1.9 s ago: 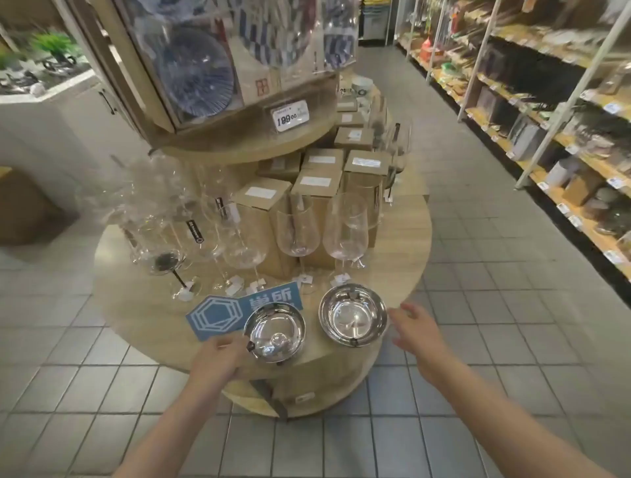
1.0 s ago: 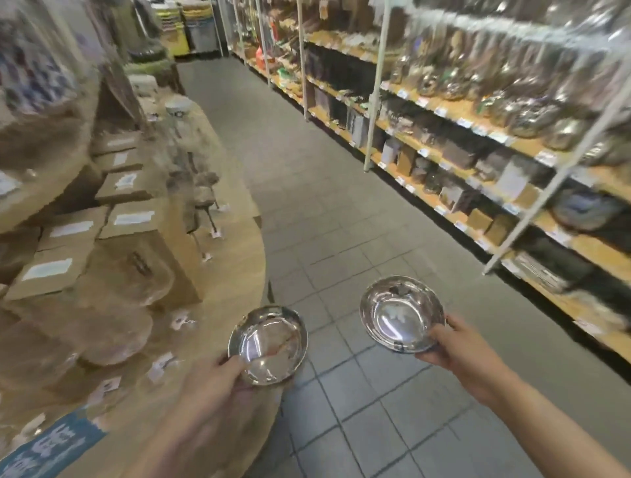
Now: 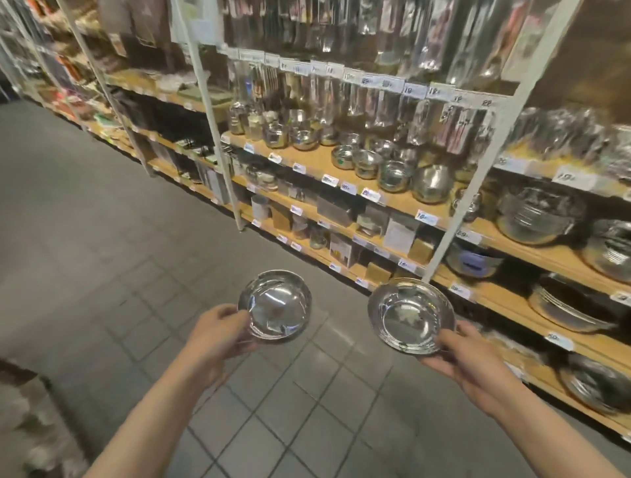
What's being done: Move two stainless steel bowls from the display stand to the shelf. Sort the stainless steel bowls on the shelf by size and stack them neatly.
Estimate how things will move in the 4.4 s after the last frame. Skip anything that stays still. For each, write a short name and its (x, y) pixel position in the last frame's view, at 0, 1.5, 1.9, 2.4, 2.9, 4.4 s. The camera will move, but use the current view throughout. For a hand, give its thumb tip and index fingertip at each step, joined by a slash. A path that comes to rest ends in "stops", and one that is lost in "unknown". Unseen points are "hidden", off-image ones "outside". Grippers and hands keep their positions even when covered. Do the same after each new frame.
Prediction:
small plain steel bowl: (275, 306) (274, 138) (281, 129) (283, 126) (284, 121) (288, 150)
wide-rimmed steel bowl: (411, 315) (317, 146) (314, 146) (311, 154) (315, 149) (316, 150)
left hand: (247, 322)/(252, 316) (263, 138)/(264, 140) (272, 131)/(272, 131) (272, 126)/(273, 129) (275, 123)/(274, 120) (279, 148)/(280, 150)
right hand: (427, 338)/(429, 321) (320, 153)/(323, 153) (317, 152)/(321, 152) (312, 158)/(316, 160) (314, 153)/(318, 153) (316, 158)/(316, 158)

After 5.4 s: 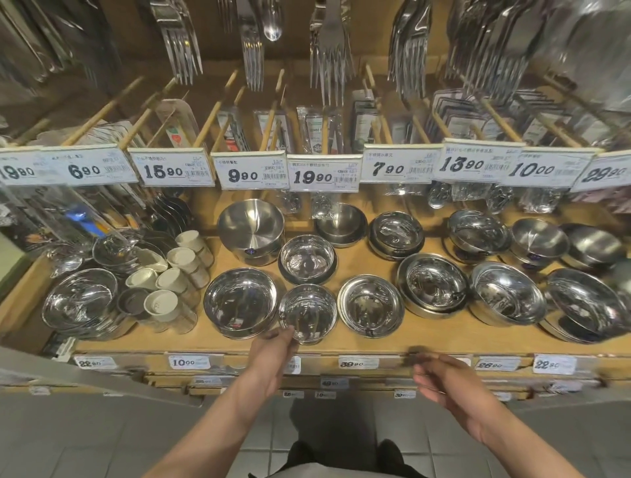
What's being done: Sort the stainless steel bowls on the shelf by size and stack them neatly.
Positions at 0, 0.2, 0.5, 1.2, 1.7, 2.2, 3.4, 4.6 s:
wide-rimmed steel bowl: (507, 293) (507, 293) (507, 293) (507, 293) (508, 291) (474, 282) (329, 299) (378, 267)
left hand: (293, 330)/(294, 334) (294, 342)/(298, 345) (305, 339)/(308, 339) (436, 308)/(432, 306) (505, 295)/(501, 296) (463, 295)/(455, 286) (308, 321)/(306, 307) (362, 282)/(358, 273)
right hand: (422, 368)/(414, 360) (423, 360)/(415, 352) (436, 353)/(428, 344) (591, 343)/(581, 336) outside (620, 319)/(610, 309) (481, 246)/(482, 248) (498, 258)/(496, 252)

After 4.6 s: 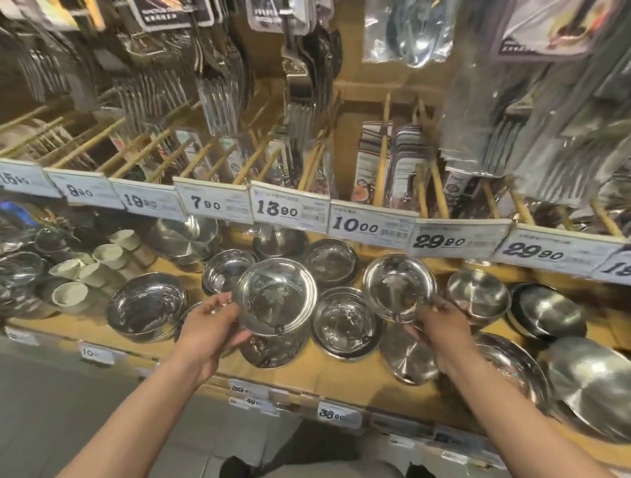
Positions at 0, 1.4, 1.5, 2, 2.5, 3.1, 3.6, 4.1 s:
wide-rimmed steel bowl: (275, 296) (195, 303) (194, 301) (261, 300) (272, 320) (274, 324) (288, 328) (287, 330)
wide-rimmed steel bowl: (399, 287) (263, 327) (262, 327) (253, 345) hidden hidden hidden hidden
left hand: (243, 310)/(247, 299) (160, 305)/(164, 297) (160, 305)/(164, 296) (226, 303)/(232, 288) (235, 324)/(242, 304) (234, 315)/(247, 308) (249, 322)/(259, 296) (244, 335)/(258, 297)
right hand: (414, 309)/(422, 301) (280, 351)/(290, 350) (279, 351)/(291, 350) (295, 318)/(291, 323) (287, 338)/(286, 334) (290, 345)/(286, 346) (303, 346)/(302, 346) (303, 349)/(308, 344)

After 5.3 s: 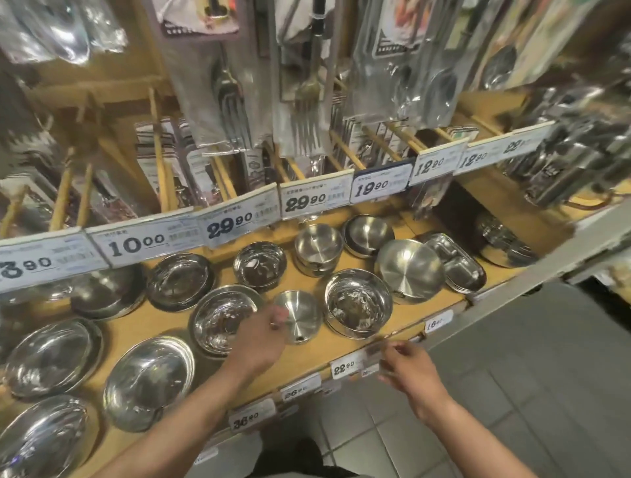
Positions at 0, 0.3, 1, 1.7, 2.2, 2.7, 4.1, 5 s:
large brushed steel bowl: (409, 270) (409, 270) (406, 269) (491, 318) (528, 363) (524, 367) (407, 279) (409, 281)
wide-rimmed steel bowl: hidden hidden hidden (425, 278) (431, 287) (437, 295) (340, 308) (196, 398)
left hand: (287, 320)/(293, 311) (331, 321)/(335, 308) (368, 309)/(372, 300) (425, 324)/(430, 326) unknown
right hand: (382, 350)/(379, 350) (431, 310)/(437, 305) (426, 285)/(425, 279) (519, 348)/(512, 326) (559, 400)/(551, 374) (557, 403)/(547, 377) (428, 288)/(427, 278) (319, 318)/(309, 311)

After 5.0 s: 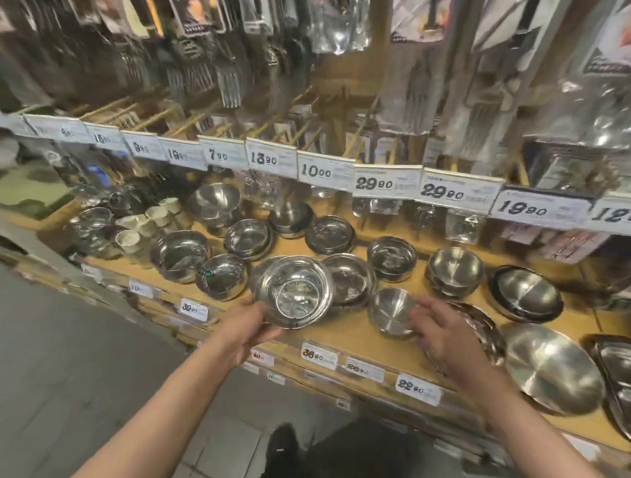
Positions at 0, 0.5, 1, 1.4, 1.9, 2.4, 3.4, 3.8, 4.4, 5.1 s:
wide-rimmed steel bowl: (296, 292) (275, 269) (281, 274) (278, 278) stops
small shiny steel bowl: (347, 280) (347, 280) (347, 280) (347, 280) (347, 280) (347, 280) (351, 276) (346, 304) (355, 304) (344, 314)
large brushed steel bowl: (349, 286) (349, 286) (349, 286) (349, 286) (349, 286) (349, 286) (344, 276) (347, 307) (361, 321) (566, 349)
left hand: (275, 313)/(279, 302) (257, 274)/(261, 269) (259, 285)/(263, 258) (259, 286)/(260, 270) (257, 281)/(256, 270) (243, 272)/(242, 266) (272, 253)/(277, 247) (313, 293)/(327, 282) (335, 278)/(330, 286) (319, 302)/(325, 304)
right hand: (410, 311)/(404, 298) (330, 304)/(329, 297) (341, 311)/(338, 304) (350, 325)/(350, 319) (355, 329)/(353, 322) (341, 301)/(341, 307) (341, 293)/(340, 290) (335, 328)/(358, 330) (376, 334)/(370, 333) (582, 388)/(568, 384)

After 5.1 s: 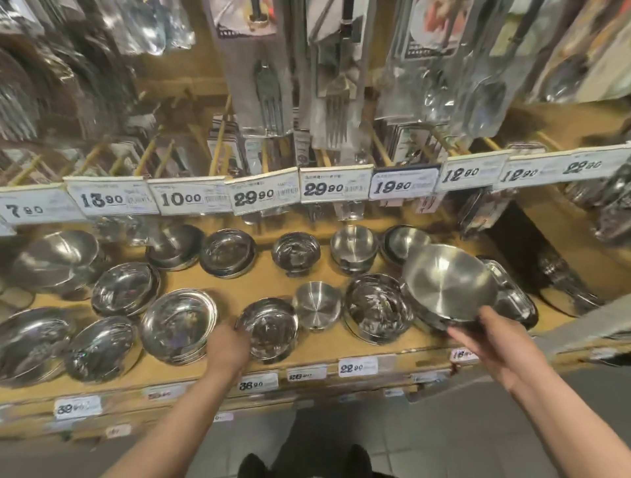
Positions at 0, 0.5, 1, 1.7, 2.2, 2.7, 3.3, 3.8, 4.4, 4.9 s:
large brushed steel bowl: (450, 285) (443, 284) (465, 286) (470, 292) (472, 288) (473, 288) (472, 305) (472, 305) (472, 305) hidden
medium shiny steel bowl: (378, 307) (378, 307) (378, 307) (378, 307) (374, 307) (373, 303) (316, 278) (268, 302) (369, 324) (370, 322)
wide-rimmed steel bowl: hidden hidden hidden hidden hidden (417, 323) (417, 323) (388, 319) (486, 287) (484, 301)
left hand: (238, 329)/(245, 327) (242, 329)/(237, 328) (304, 312)/(304, 302) (357, 307)/(344, 296) (349, 318)/(338, 306) (353, 309)/(340, 301) (297, 297)/(289, 295) (244, 329)/(245, 320) (345, 337)/(345, 331) (359, 329)/(356, 330)
right hand: (468, 311)/(458, 312) (462, 311)/(454, 309) (476, 310)/(469, 309) (468, 310)/(466, 313) (468, 316)/(476, 313) (455, 317)/(454, 314) (425, 334)/(425, 344) (384, 331)/(387, 328) (474, 302)/(470, 291) (468, 319)/(463, 311)

